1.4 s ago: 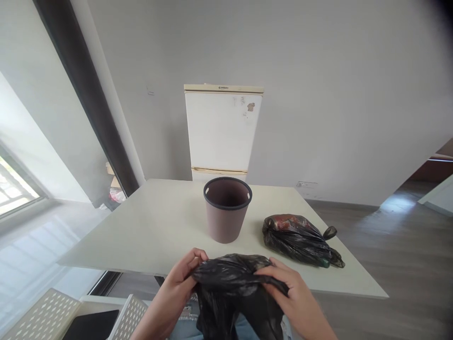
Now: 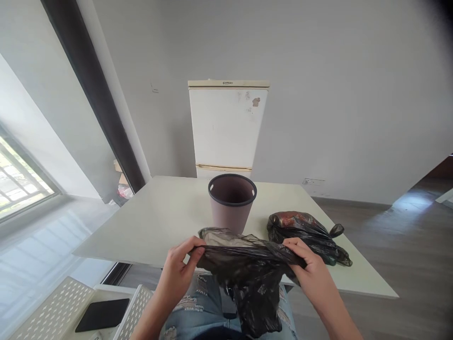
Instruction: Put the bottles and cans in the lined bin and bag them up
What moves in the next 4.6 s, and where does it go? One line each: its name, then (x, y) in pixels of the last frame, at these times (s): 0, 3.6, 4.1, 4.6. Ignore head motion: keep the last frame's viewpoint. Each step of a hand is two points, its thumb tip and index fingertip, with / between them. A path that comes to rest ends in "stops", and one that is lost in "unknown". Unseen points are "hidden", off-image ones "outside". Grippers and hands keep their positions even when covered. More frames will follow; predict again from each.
black bin liner: (246, 274) (236, 228) (226, 214) (232, 212)
left hand: (202, 247)/(205, 256) (203, 244)/(193, 219) (195, 237)/(192, 216) (207, 248)/(210, 224)

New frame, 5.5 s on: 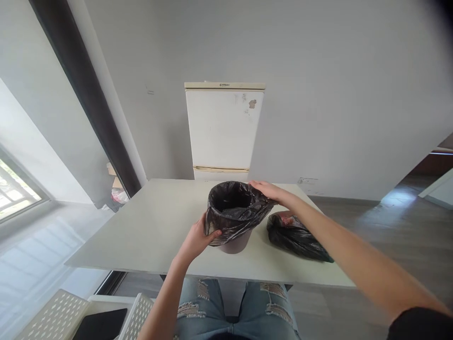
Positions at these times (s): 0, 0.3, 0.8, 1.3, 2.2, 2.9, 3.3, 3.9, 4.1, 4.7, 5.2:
mauve plastic waste bin: (232, 221) (232, 221) (232, 221) (232, 221) hidden (246, 200) (268, 194) (286, 192) stops
black bin liner: (235, 211) (234, 208) (234, 208) (235, 209) hidden (244, 193) (268, 185) (287, 186) stops
left hand: (219, 228)/(213, 212) (209, 224)/(207, 217) (203, 226)/(201, 212) (223, 234)/(208, 213) (208, 235)/(202, 223) (199, 233)/(197, 226) (202, 233)/(199, 227) (203, 236)/(203, 231) (206, 238)/(208, 233) (211, 238)/(210, 228) (210, 238)/(209, 228)
right hand: (250, 182)/(246, 189) (272, 210)/(267, 204) (278, 219)/(278, 213) (260, 230)/(257, 225) unknown

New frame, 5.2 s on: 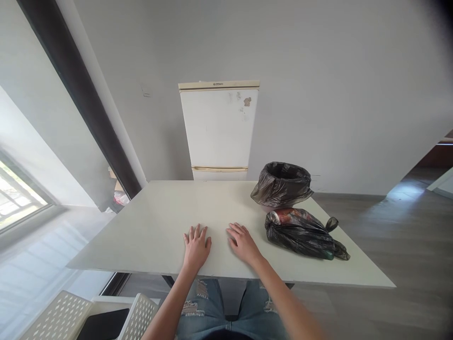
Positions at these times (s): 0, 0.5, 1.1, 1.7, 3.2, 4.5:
filled black trash bag: (302, 234) (302, 234) (302, 234) hidden (212, 216) (209, 219)
right hand: (231, 238)/(225, 231) (231, 238)/(225, 231) (242, 254)/(235, 247) unknown

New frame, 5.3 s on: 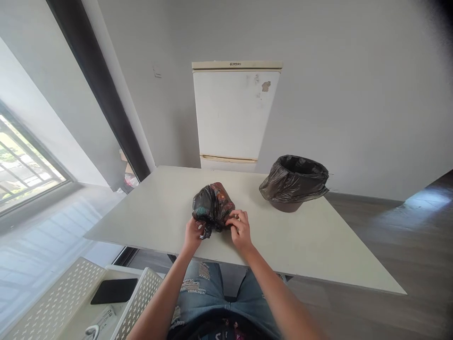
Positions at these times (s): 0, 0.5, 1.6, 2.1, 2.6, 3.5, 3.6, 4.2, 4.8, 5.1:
filled black trash bag: (213, 208) (215, 207) (222, 204) (221, 208) (219, 203) (225, 207) (226, 206) (227, 206) (225, 213) (224, 213)
orange soda can: hidden hidden hidden hidden hidden (226, 221) (227, 221) (225, 220) (170, 194) (176, 196)
left hand: (208, 225)/(205, 218) (210, 228)/(209, 220) (192, 211)/(193, 210) (201, 217)/(206, 213) (206, 219)/(209, 211) (222, 228)/(220, 224) (226, 228)/(221, 220) (224, 223)/(220, 212) (174, 190)/(166, 187) (181, 192)/(172, 189)
right hand: (232, 221)/(225, 224) (225, 220)/(222, 222) (257, 193)/(255, 199) (247, 221)/(246, 226) (234, 214)/(228, 207) (236, 229)/(235, 234) stops

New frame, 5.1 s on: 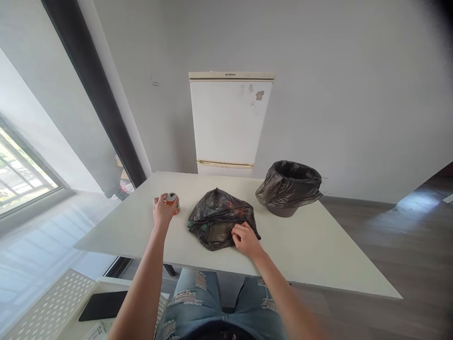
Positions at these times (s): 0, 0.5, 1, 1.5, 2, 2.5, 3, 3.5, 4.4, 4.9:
orange soda can: hidden hidden hidden (241, 212) (238, 213) (201, 208) (164, 218) (169, 210) (163, 216) (163, 216)
left hand: (178, 199)/(169, 195) (178, 213)/(167, 209) (234, 229)/(243, 224) (234, 218)/(243, 210) (236, 218)/(238, 212) (203, 213)/(195, 199) (170, 215)/(157, 209) (175, 208)/(165, 202) (170, 213)/(146, 206) (218, 225)/(223, 222)
right hand: (236, 233)/(234, 239) (237, 233)/(234, 239) (246, 227)/(242, 235) (244, 227)/(241, 236) (244, 226)/(242, 233) (245, 226)/(242, 232) (244, 226)/(242, 232) (244, 226)/(241, 232) (245, 226)/(242, 232) (241, 229)/(233, 228)

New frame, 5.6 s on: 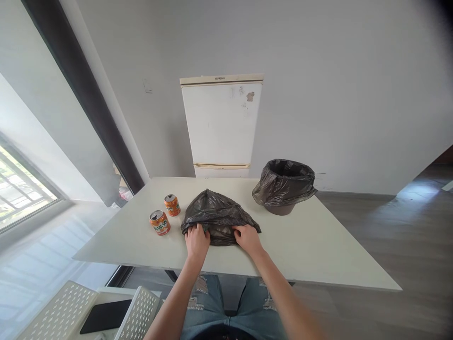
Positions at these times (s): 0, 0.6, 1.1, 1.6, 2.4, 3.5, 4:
clear plastic bottle with teal cap: hidden (229, 229) (237, 227) (233, 232) hidden (150, 200) (150, 199)
left hand: (205, 231)/(202, 228) (221, 238)/(224, 233) (219, 241)/(222, 233) (225, 240)/(230, 220) unknown
right hand: (238, 230)/(232, 228) (237, 230)/(231, 221) (236, 231)/(239, 217) (232, 240)/(238, 219) (234, 231)/(230, 229) (234, 231)/(230, 230) (235, 232)/(226, 222)

